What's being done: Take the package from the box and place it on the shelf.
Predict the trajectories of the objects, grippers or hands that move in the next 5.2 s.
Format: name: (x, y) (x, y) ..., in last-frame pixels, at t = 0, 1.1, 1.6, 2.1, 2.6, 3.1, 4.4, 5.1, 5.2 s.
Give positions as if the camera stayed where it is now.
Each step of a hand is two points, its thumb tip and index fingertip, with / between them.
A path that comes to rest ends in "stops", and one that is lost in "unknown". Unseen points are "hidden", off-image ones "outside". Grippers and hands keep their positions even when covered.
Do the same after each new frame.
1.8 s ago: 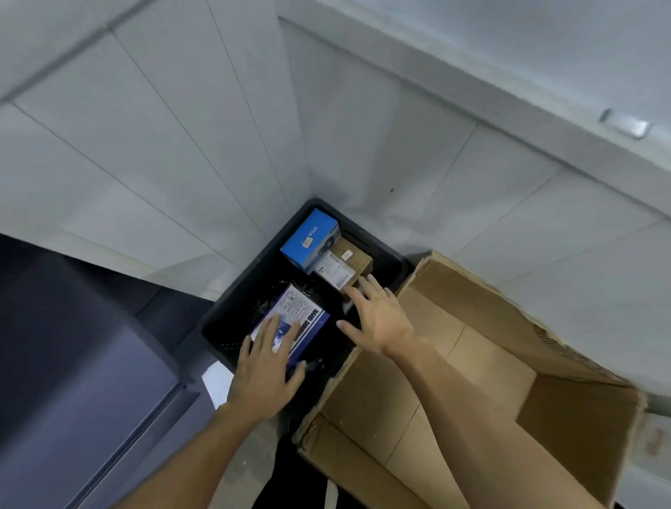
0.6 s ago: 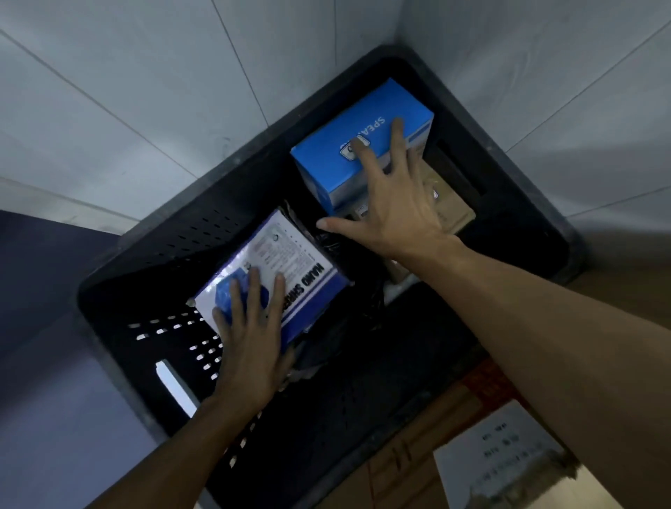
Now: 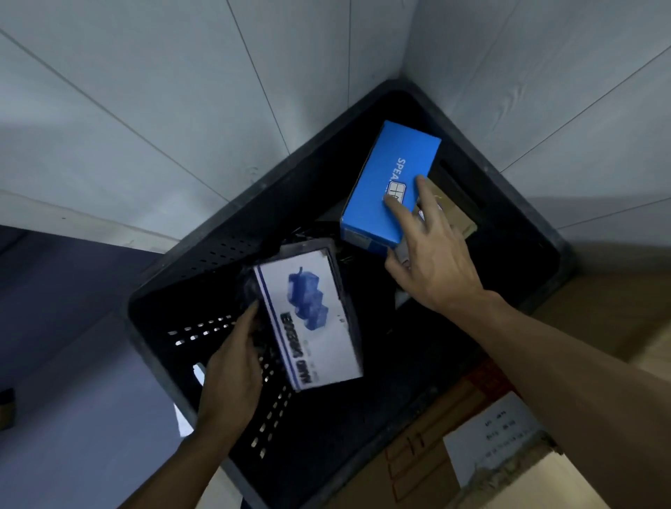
blue speaker box: (390, 186) (391, 191) (396, 190) (400, 191) (396, 200) stops
white and blue hand shredder box: (308, 315) (298, 327) (311, 304) (302, 291) (286, 280) (286, 265) (303, 253) stops
left hand: (252, 336)/(267, 297) (308, 344)/(253, 307) (295, 333)/(231, 300) (344, 357)/(255, 296) (290, 351)/(242, 295) (309, 316)/(234, 265) (326, 305)/(258, 243) (330, 299)/(274, 252) (328, 298)/(271, 253)
right hand: (389, 254)/(391, 200) (382, 254)/(391, 201) (418, 243)/(415, 202) (381, 245)/(431, 196) (399, 259)/(431, 201) (391, 253)/(432, 193) (389, 249)/(448, 194) stops

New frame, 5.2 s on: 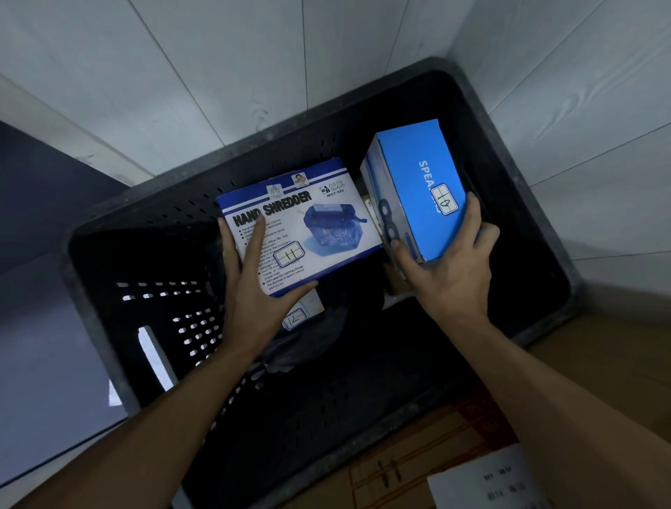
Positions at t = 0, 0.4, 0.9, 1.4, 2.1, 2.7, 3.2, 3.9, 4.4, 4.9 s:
blue speaker box: (414, 190) (411, 193) (416, 188) (473, 205) (424, 212) (427, 217) (517, 194) hidden hidden hidden
white and blue hand shredder box: (300, 228) (301, 228) (304, 228) (324, 253) (317, 257) (318, 256) (345, 277) hidden hidden hidden
left hand: (314, 283)/(261, 218) (318, 288)/(265, 214) (316, 291)/(259, 211) (329, 332)/(275, 227) (305, 334)/(272, 218) (316, 326)/(266, 218) (340, 401)/(254, 223) unknown
right hand: (396, 240)/(472, 196) (391, 246)/(467, 196) (401, 239)/(469, 190) (450, 270)/(540, 213) (409, 264)/(476, 216) (414, 271)/(484, 217) (499, 285)/(615, 193) unknown

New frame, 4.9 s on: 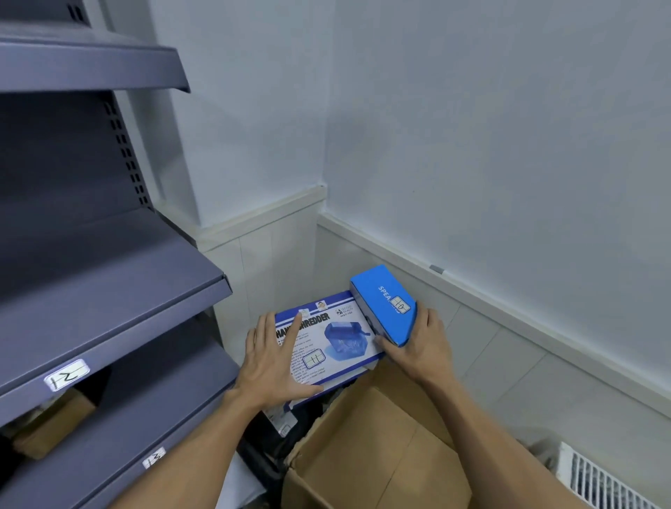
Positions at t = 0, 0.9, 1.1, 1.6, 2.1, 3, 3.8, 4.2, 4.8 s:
blue speaker box: (384, 303) (308, 279) (280, 243) (190, 51) outside (34, 23) (10, 16) outside outside
white and blue hand shredder box: (327, 344) (275, 391) (217, 392) hidden hidden hidden outside hidden hidden
left hand: (324, 385)/(295, 310) (276, 463)/(210, 354) (211, 483)/(129, 340) unknown
right hand: (376, 335)/(411, 303) (351, 352)/(366, 288) (316, 326)/(342, 253) (91, 76)/outside outside outside outside outside outside

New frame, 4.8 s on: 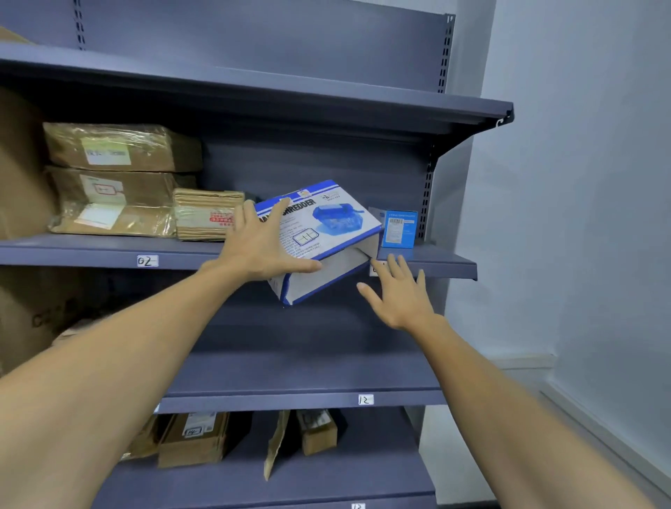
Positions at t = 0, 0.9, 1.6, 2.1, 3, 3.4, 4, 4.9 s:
white and blue hand shredder box: (318, 238) (150, 381) (175, 348) (162, 324) (157, 311) (162, 309) (167, 309) (145, 328)
left hand: (322, 264)/(285, 196) (209, 394)/(155, 317) (204, 364)/(152, 334) (196, 340)/(180, 320) (188, 349)/(187, 326) (191, 343)/(187, 321) (191, 347)/(190, 319) (296, 411)/(310, 377)
right hand: (361, 282)/(374, 257) (265, 389)/(282, 348) (234, 367)/(248, 338) (215, 370)/(230, 357) (214, 373)/(227, 354) (214, 372)/(228, 354) (221, 359)/(234, 352) (325, 421)/(347, 393)

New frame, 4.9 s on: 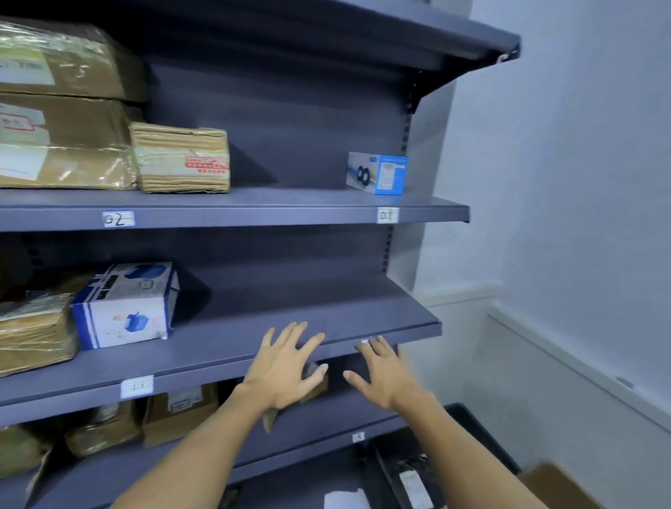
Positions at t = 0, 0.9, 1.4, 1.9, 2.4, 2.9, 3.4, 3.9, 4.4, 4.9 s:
small brown cardboard parcel with shipping label: hidden (466, 463) (466, 463) (466, 463) (466, 463) (466, 463) (462, 459) (462, 462) (465, 448) (477, 418)
left hand: (326, 365)/(322, 330) (520, 389)/(502, 363) (511, 400)/(499, 384) (484, 404)/(479, 394) (476, 440)/(467, 433) (458, 467)/(450, 461) (447, 477)/(440, 470) (446, 479)/(438, 471) (449, 465)/(440, 453) (463, 436)/(451, 426)
right hand: (346, 369)/(358, 340) (546, 400)/(550, 381) (530, 405)/(538, 393) (514, 422)/(526, 417) (496, 448)/(504, 440) (472, 465)/(478, 453) (459, 479)/(472, 460) (456, 481)/(473, 458) (463, 461)/(474, 445) (478, 430)/(488, 417)

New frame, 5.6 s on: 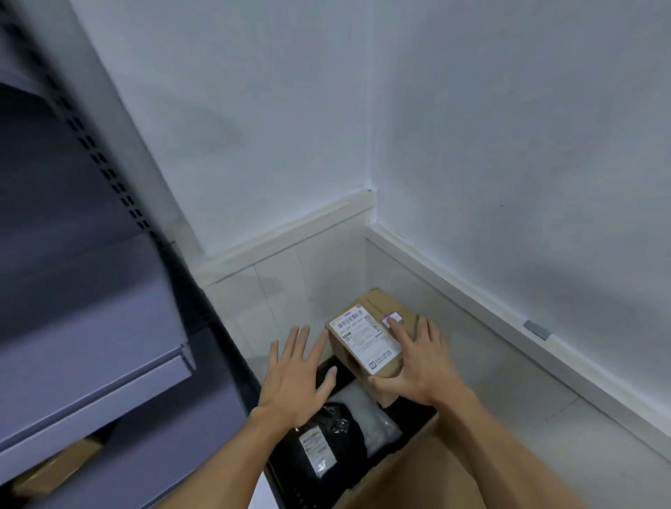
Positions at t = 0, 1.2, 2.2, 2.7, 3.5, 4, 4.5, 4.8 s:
small brown cardboard parcel with shipping label: (373, 341) outside hidden hidden outside outside outside outside
left hand: (333, 368)/(321, 331) outside unknown
right hand: (369, 378)/(388, 318) outside/(218, 471) unknown

